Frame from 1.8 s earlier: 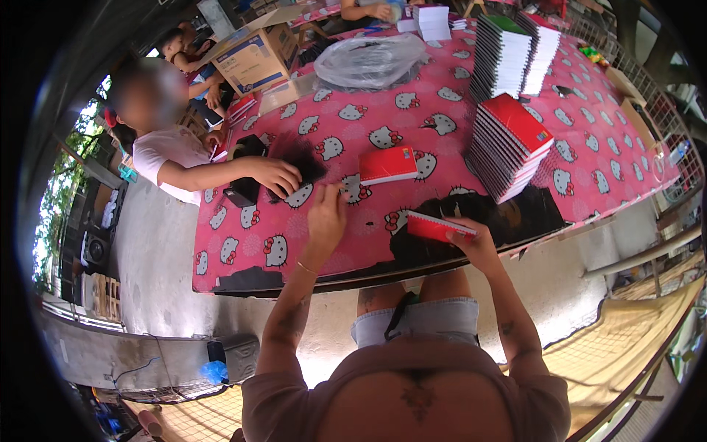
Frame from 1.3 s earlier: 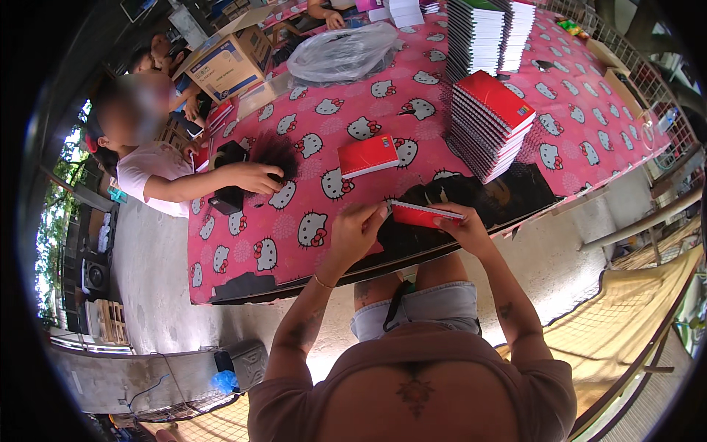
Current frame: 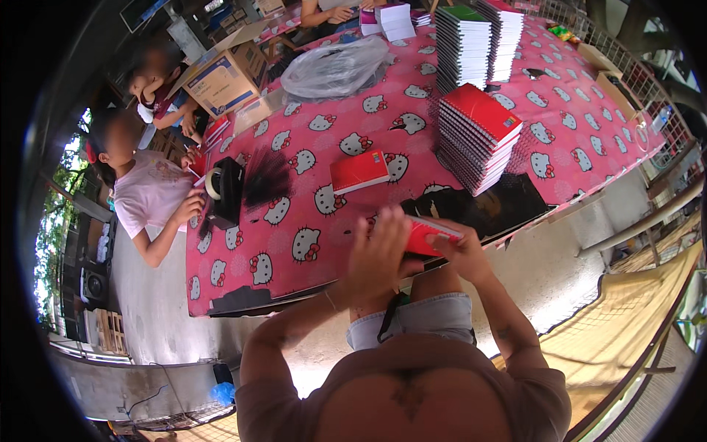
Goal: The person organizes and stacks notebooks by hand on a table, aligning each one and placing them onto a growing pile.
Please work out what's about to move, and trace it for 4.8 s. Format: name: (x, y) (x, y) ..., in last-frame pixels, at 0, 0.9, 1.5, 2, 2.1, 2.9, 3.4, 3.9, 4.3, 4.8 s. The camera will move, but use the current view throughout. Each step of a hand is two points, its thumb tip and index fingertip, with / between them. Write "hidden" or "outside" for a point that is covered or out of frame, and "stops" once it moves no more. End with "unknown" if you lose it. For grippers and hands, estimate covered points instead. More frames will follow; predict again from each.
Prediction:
red notebook: (425, 236) (431, 232) (402, 232) (430, 238) (430, 240) (433, 210) (488, 108) (481, 106) stops
red notebook: (359, 171) (359, 171) (359, 171) (359, 171) (359, 171) (359, 171) (359, 171) (359, 171) (358, 162) (421, 225)
left hand: (418, 247)/(392, 198) (436, 256)/(424, 208) (436, 281)/(427, 238) (428, 239)/(427, 223) (427, 236)/(424, 227) (434, 210)/(433, 195) (472, 88)/(468, 73) (365, 187)/(366, 174) (365, 179)/(368, 165) (271, 193)/(271, 179)
right hand: (428, 236)/(422, 217) (419, 241)/(411, 226) (419, 242)/(415, 229) (436, 242)/(434, 223) (444, 239)/(441, 229) (452, 221)/(466, 190) (506, 108)/(502, 90) (458, 193)/(453, 170) (422, 218)/(421, 192) (433, 226)/(440, 214)

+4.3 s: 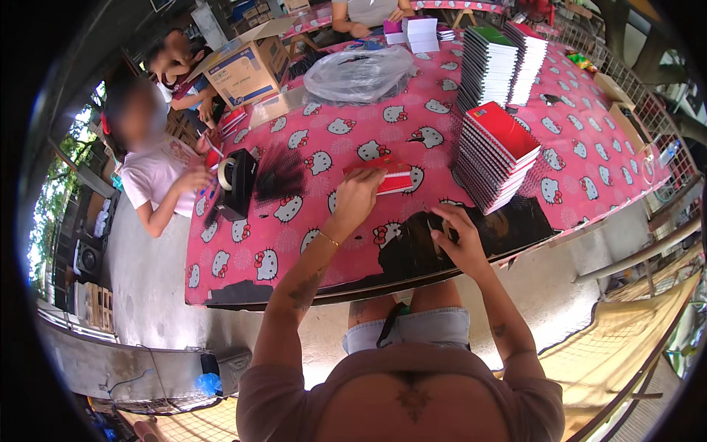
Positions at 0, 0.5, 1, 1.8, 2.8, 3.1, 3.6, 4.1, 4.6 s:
red notebook: (379, 172) (432, 241) (431, 238) (428, 238) (427, 239) (426, 240) (436, 238) stops
black spiral coil: hidden hidden (286, 185) (392, 226) (395, 227) (396, 225) (412, 217) (417, 226) (417, 228)
left hand: (382, 190)/(387, 176) (285, 192)/(287, 178) (298, 191)/(293, 184) (387, 232)/(390, 221) (401, 232)/(401, 221) (404, 234)/(401, 213) (422, 263)/(408, 222) (427, 269)/(416, 224) (437, 269)/(430, 224)
right hand: (435, 234)/(437, 209) (444, 243)/(452, 232) (436, 245)/(437, 232) (436, 244)/(432, 231) (434, 245)/(431, 235) (434, 245)/(431, 235) (438, 242)/(437, 229) (430, 249)/(428, 235) (428, 249)/(424, 234)

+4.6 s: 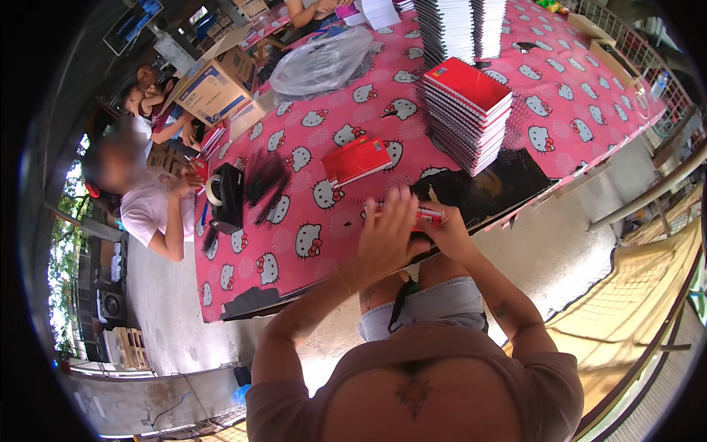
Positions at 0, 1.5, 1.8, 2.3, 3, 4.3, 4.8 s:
red notebook: (420, 215) (434, 224) (454, 74) (469, 85) stops
red notebook: (359, 161) (359, 161) (359, 161) (359, 161) (402, 217) (402, 211) (404, 219)
left hand: (428, 241)/(410, 197) (423, 223)/(427, 211) (438, 109)/(450, 95) (401, 128)/(405, 113) (390, 212)/(370, 188) (367, 216)/(365, 206) (371, 216)/(368, 208)
right hand: (416, 222)/(407, 208) (450, 212)/(451, 208) (509, 115)/(528, 88) (550, 124)/(555, 107) (424, 212)/(428, 197) (421, 215)/(413, 203) (422, 218)/(414, 208)

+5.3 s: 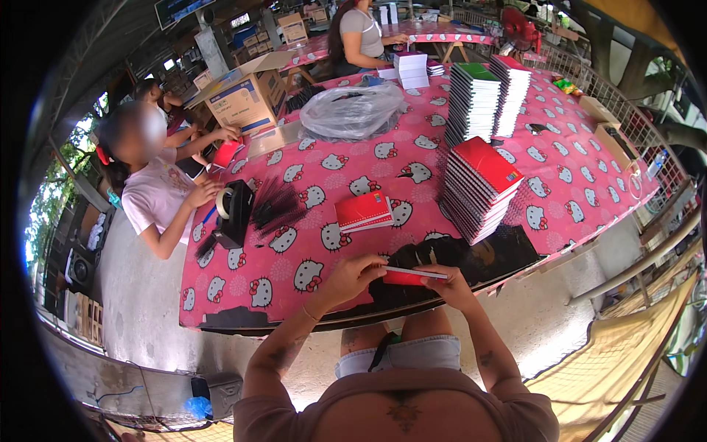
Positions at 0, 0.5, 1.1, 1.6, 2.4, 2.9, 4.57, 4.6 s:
red notebook: (414, 277) (414, 279) (412, 281) (420, 275) (414, 280) (421, 275) (432, 245) (434, 243)
black spiral coil: (381, 266) (383, 268) (387, 264) (403, 253) (406, 265) (418, 267) hidden hidden
left hand: (384, 273)/(384, 262) (386, 273)/(385, 262) (388, 274)/(384, 254) (414, 282)/(395, 242) (415, 289)/(398, 243) (429, 300)/(419, 256) (423, 258)/(426, 244) (435, 253)/(437, 237)
right hand: (423, 281)/(415, 270) (421, 282)/(415, 270) (418, 283)/(413, 270) (420, 280)/(418, 265) (414, 283)/(411, 268) (419, 280)/(415, 264) (449, 261)/(461, 241) (454, 261)/(467, 235)

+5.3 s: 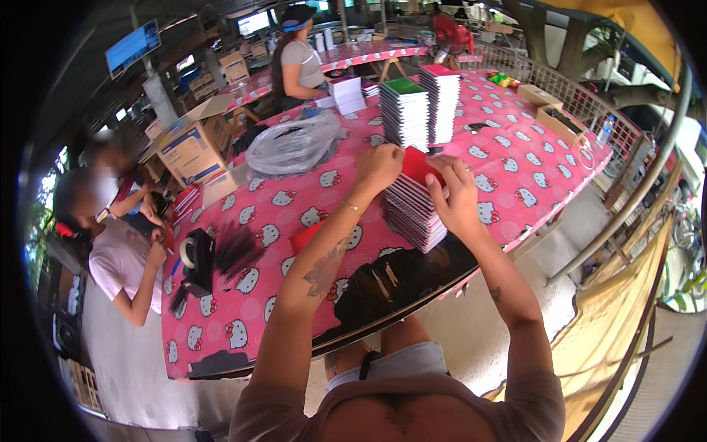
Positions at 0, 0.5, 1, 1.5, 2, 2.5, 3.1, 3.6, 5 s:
red notebook: (306, 236) (306, 236) (306, 236) (317, 242) (362, 284) (372, 279) (367, 280) (369, 279) (376, 282)
left hand: (403, 148)/(399, 153) (368, 178)/(367, 171) (328, 257)/(327, 247) (335, 262)/(339, 249) (361, 288)/(362, 269) (255, 266)/(252, 263) (347, 290)/(341, 270) (328, 282)/(329, 271) (351, 282)/(351, 274)
right hand: (433, 175)/(434, 163) (423, 183)/(421, 175) (377, 271)/(372, 257) (384, 278)/(382, 260) (379, 285)/(381, 275) (388, 283)/(385, 275) (385, 283)/(381, 274) (385, 285)/(380, 277) (389, 288)/(383, 278)

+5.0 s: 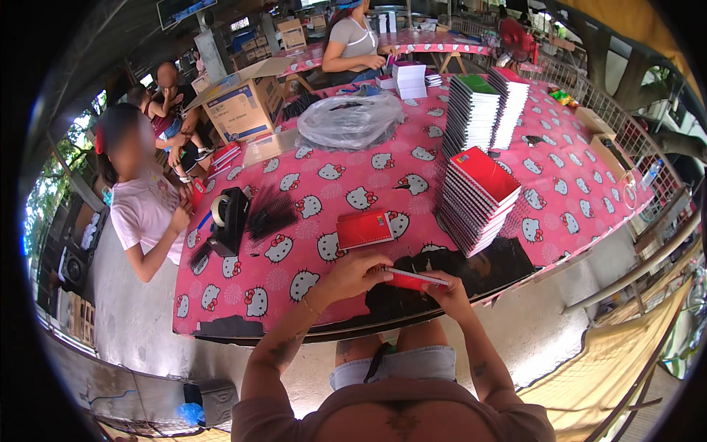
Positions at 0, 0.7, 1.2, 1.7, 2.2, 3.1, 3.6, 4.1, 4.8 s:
black spiral coil: (384, 269) (383, 267) (381, 268) (381, 273) (379, 273) (382, 273) (390, 271) (402, 268) (421, 270)
left hand: (388, 273)/(389, 265) (384, 269)/(388, 261) (382, 270)/(385, 267) (380, 276)/(386, 269) (378, 276)/(384, 268) (381, 282)/(384, 269) (396, 278)/(397, 266) (407, 293)/(398, 258) (423, 290)/(408, 248)

